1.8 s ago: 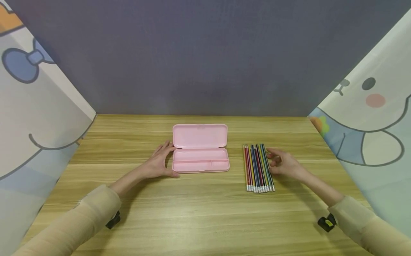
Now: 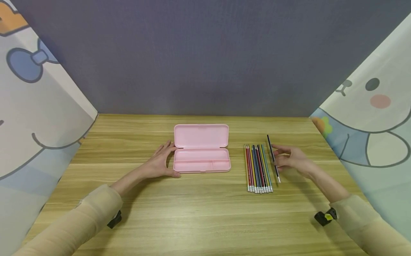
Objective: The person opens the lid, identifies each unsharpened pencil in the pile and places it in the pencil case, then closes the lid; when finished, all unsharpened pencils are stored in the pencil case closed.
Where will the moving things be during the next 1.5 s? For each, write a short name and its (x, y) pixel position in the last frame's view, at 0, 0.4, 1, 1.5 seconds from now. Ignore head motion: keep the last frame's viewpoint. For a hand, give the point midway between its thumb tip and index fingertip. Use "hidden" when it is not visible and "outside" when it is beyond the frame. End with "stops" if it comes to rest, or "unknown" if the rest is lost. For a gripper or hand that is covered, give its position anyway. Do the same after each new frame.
dark blue pencil: (274, 158) (270, 145) (252, 129) (231, 126)
right hand: (276, 155) (273, 142) (254, 126) (232, 124)

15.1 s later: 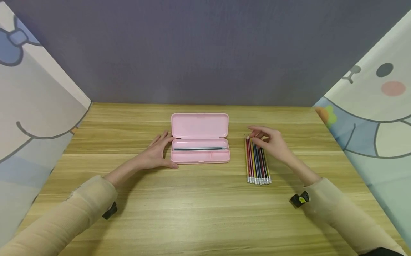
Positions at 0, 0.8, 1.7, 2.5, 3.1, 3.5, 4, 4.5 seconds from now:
yellow pencil: (266, 160) (266, 160) (267, 159) (268, 159) (269, 154) (264, 137) (250, 127) (227, 120)

